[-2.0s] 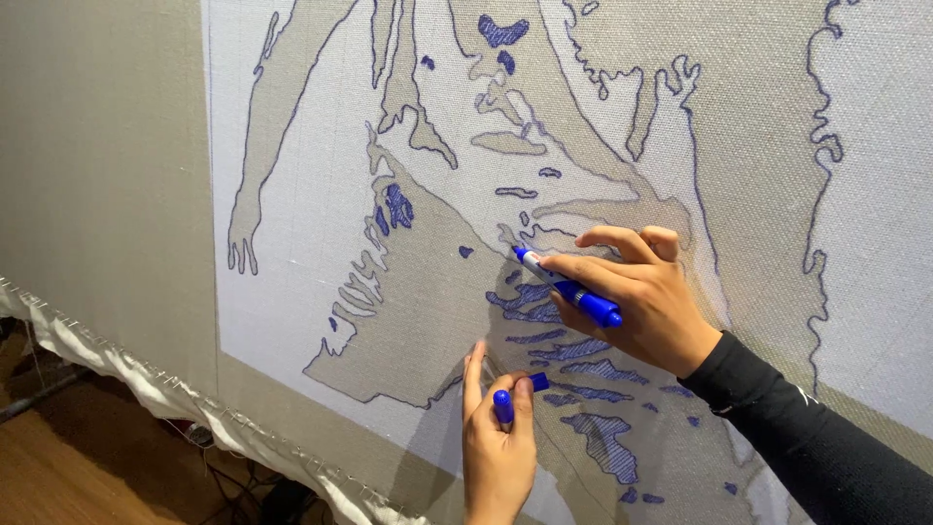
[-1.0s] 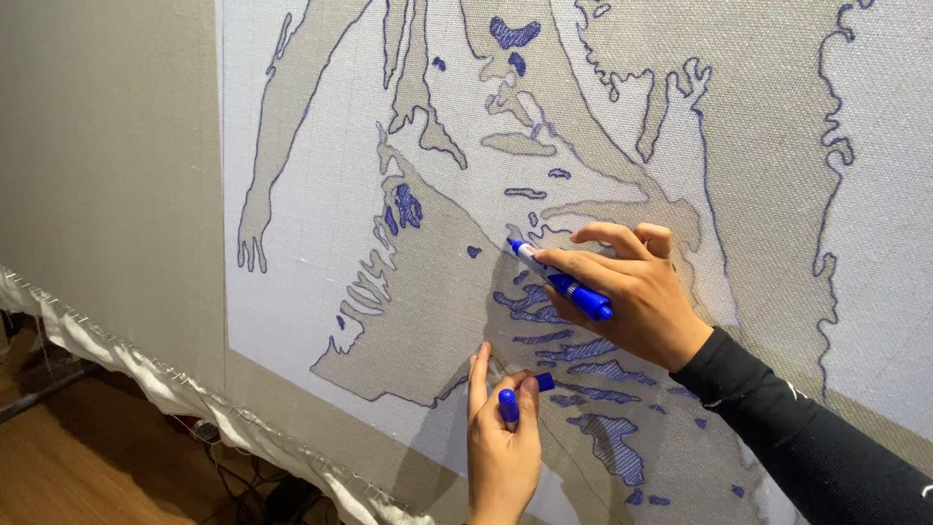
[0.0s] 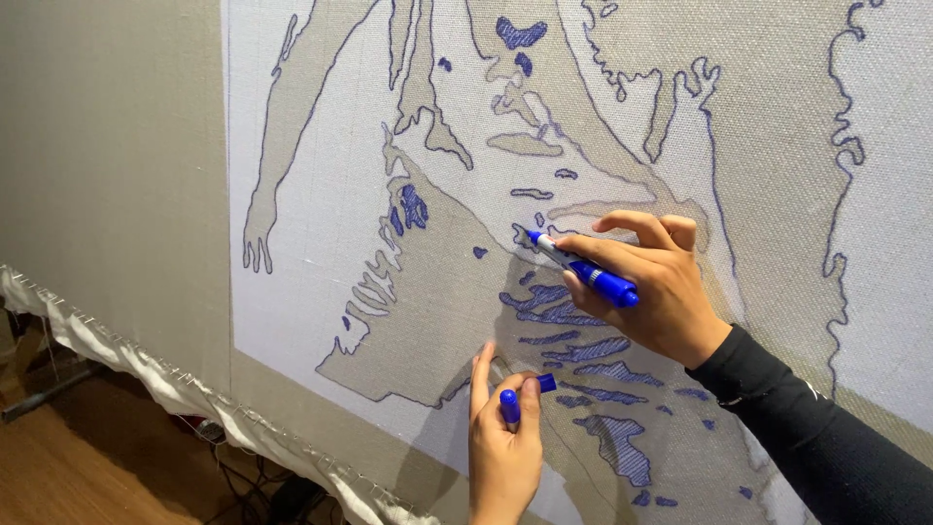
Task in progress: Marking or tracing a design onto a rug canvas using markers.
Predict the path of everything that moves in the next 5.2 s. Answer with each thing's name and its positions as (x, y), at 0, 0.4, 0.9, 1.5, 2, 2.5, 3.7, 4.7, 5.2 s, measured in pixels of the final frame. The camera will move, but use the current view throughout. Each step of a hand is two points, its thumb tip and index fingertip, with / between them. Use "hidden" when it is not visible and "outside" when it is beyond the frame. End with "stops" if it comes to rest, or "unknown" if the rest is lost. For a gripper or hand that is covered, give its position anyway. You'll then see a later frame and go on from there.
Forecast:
blue marker with white label: (580, 268) (589, 274) (661, 281) (589, 311) (584, 306) (600, 312) (632, 323) (653, 336) (663, 341)
right hand: (567, 288)/(564, 243) (575, 293)/(568, 252) (644, 291)/(644, 254) (575, 323)/(584, 292) (568, 319)/(579, 286) (580, 323)/(595, 293) (610, 329)/(627, 302) (627, 341)/(649, 316) (637, 347)/(659, 321)

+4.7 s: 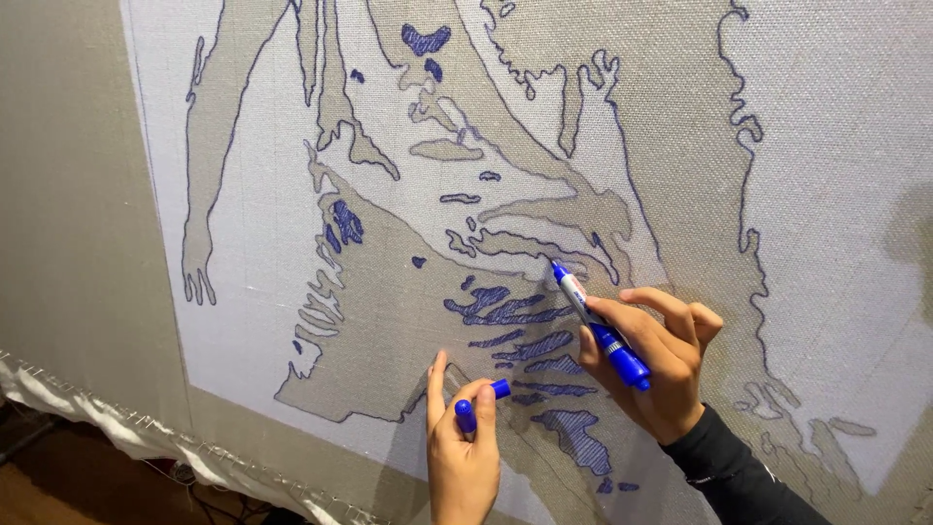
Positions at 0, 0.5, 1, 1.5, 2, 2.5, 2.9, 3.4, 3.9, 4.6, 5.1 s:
blue marker with white label: (598, 324) (609, 328) (635, 333) (628, 340) (632, 344) (625, 346) (615, 352) (600, 353) (596, 347) (580, 345) (573, 337)
right hand: (574, 332)/(591, 305) (584, 337)/(603, 308) (613, 342)/(632, 313) (606, 347)/(626, 318) (609, 353)/(629, 323) (599, 357)/(621, 325) (593, 358)/(608, 331) (580, 365)/(594, 334) (576, 359)/(590, 326) (566, 356)/(573, 324) (557, 349)/(566, 317)

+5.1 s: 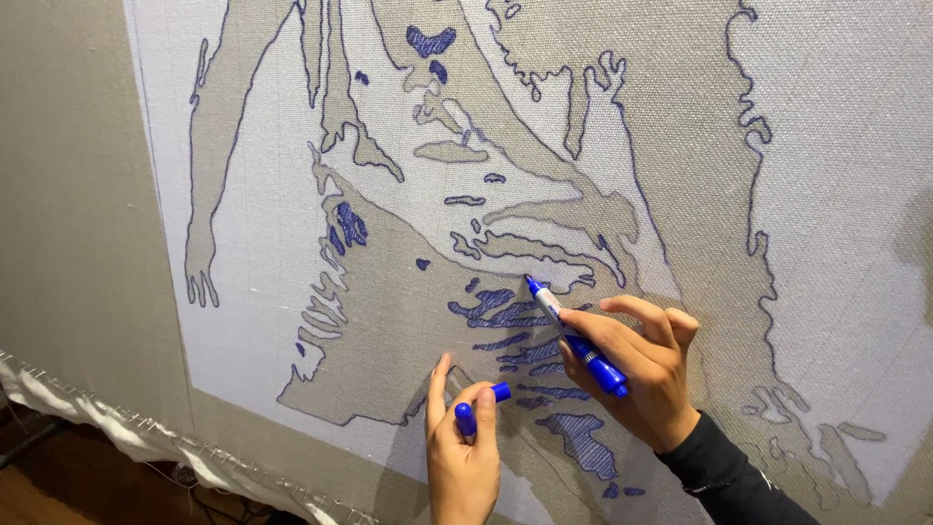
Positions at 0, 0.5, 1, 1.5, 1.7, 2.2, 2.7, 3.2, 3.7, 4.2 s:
blue marker with white label: (574, 337) (565, 334) (555, 329) (541, 328) (535, 325) (521, 315) (508, 310) (493, 296) (489, 288) (482, 276)
capped blue marker with spare cap: (468, 419) (467, 418) (453, 415) (447, 420) stops
left hand: (488, 394)/(492, 390) (486, 393)/(491, 388) (470, 390)/(476, 387) (458, 389)/(466, 381) (458, 390)/(463, 384) stops
right hand: (559, 348)/(568, 317) (550, 347)/(557, 312) (542, 347)/(547, 311) (532, 344)/(533, 307) (526, 340)/(526, 304) (513, 329)/(512, 293) (499, 322)/(496, 287) (487, 316)/(484, 274) (485, 307)/(479, 264) (476, 291)/(470, 252)

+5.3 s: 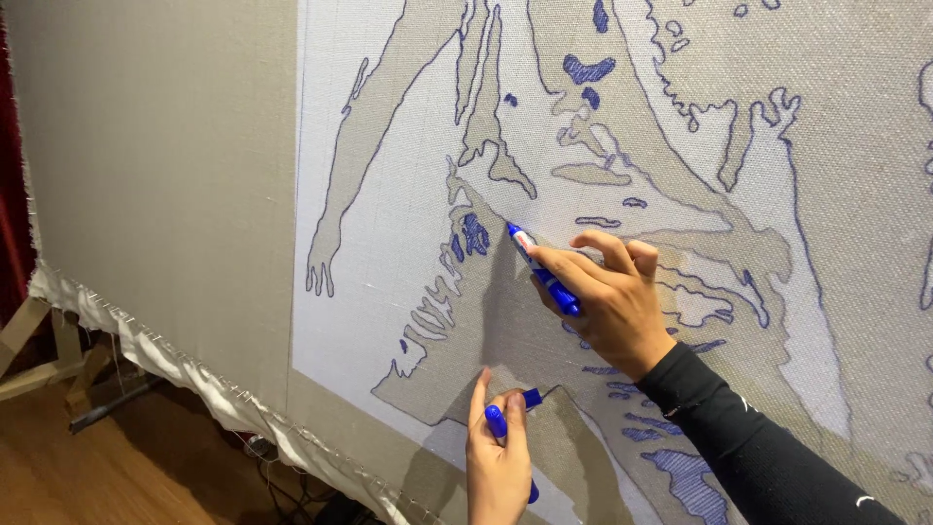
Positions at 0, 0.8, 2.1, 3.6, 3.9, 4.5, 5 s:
blue marker with white label: (542, 270) (530, 258) (510, 229) (494, 206) (489, 204) (496, 219) (496, 229)
right hand: (535, 282)/(535, 247) (524, 275)/(519, 232) (505, 252)/(498, 202) (495, 231)/(482, 182) (491, 227)/(477, 179) (491, 238)/(485, 193) (492, 250)/(484, 205)

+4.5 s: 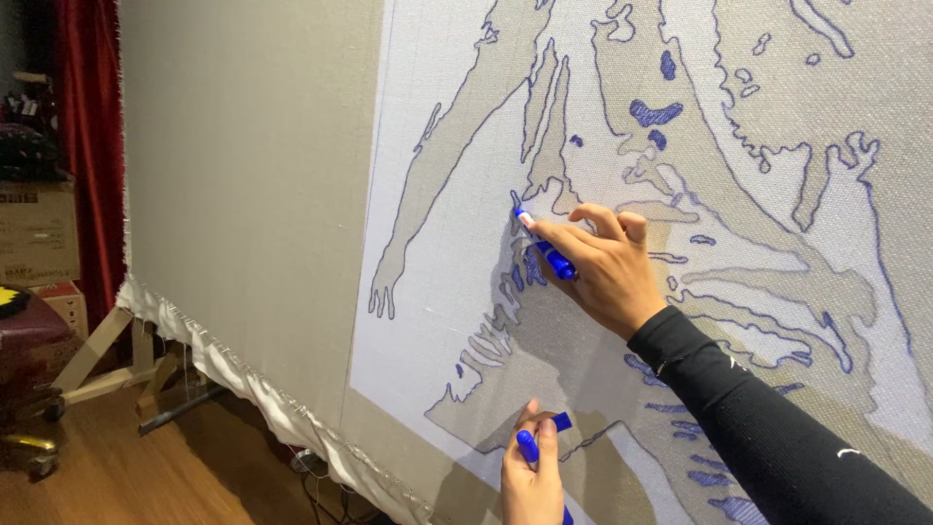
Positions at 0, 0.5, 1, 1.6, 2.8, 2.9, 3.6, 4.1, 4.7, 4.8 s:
blue marker with white label: (544, 245) (543, 254) (543, 270) (550, 254) (573, 279) (569, 278) (568, 275) (572, 283) (565, 280) (562, 278)
capped blue marker with spare cap: (534, 452) (533, 452) (533, 451) (532, 454) (460, 382) (458, 362) (455, 365) (451, 357) (455, 323) (455, 322)
left hand: (548, 424)/(558, 424) (549, 424)/(559, 420) (547, 422)/(560, 420) (545, 423)/(554, 419) (473, 353)/(479, 348) (471, 332)/(477, 329) (464, 335)/(477, 334) (461, 326)/(472, 330) (464, 287)/(465, 284) (465, 288)/(475, 288)
right hand: (538, 263)/(534, 220) (539, 274)/(533, 231) (542, 289)/(529, 246) (544, 274)/(540, 232) (566, 292)/(561, 257) (564, 293)/(559, 255) (558, 291)/(560, 253) (562, 294)/(563, 261) (555, 293)/(556, 258) (557, 293)/(554, 257)

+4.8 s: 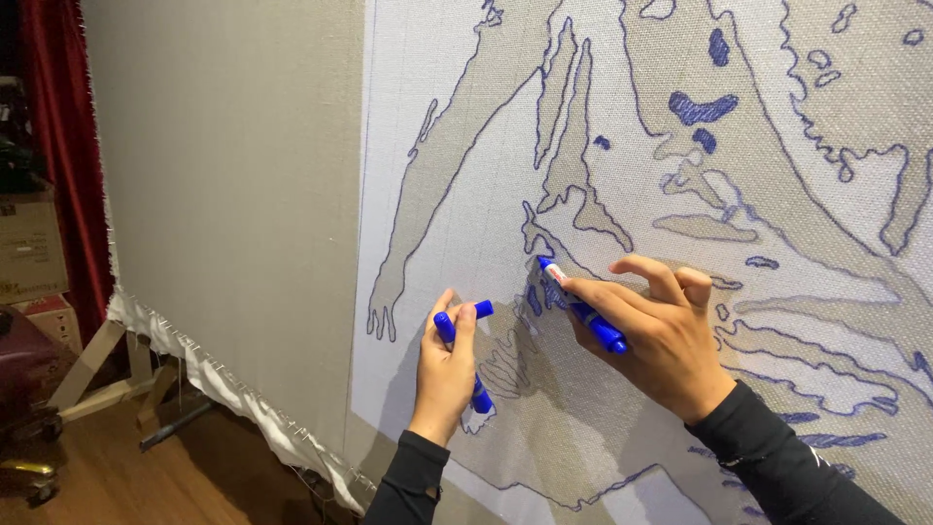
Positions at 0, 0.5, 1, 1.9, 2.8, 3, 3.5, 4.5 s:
blue marker with white label: (580, 305) (574, 314) (576, 320) (567, 328) (572, 339) (577, 346) (581, 347) (577, 338)
right hand: (575, 321)/(571, 282) (568, 327)/(558, 290) (575, 338)/(564, 301) (571, 346)/(546, 306) (574, 360)/(553, 321) (580, 368)/(558, 329) (585, 370)/(564, 331) (580, 359)/(557, 317)

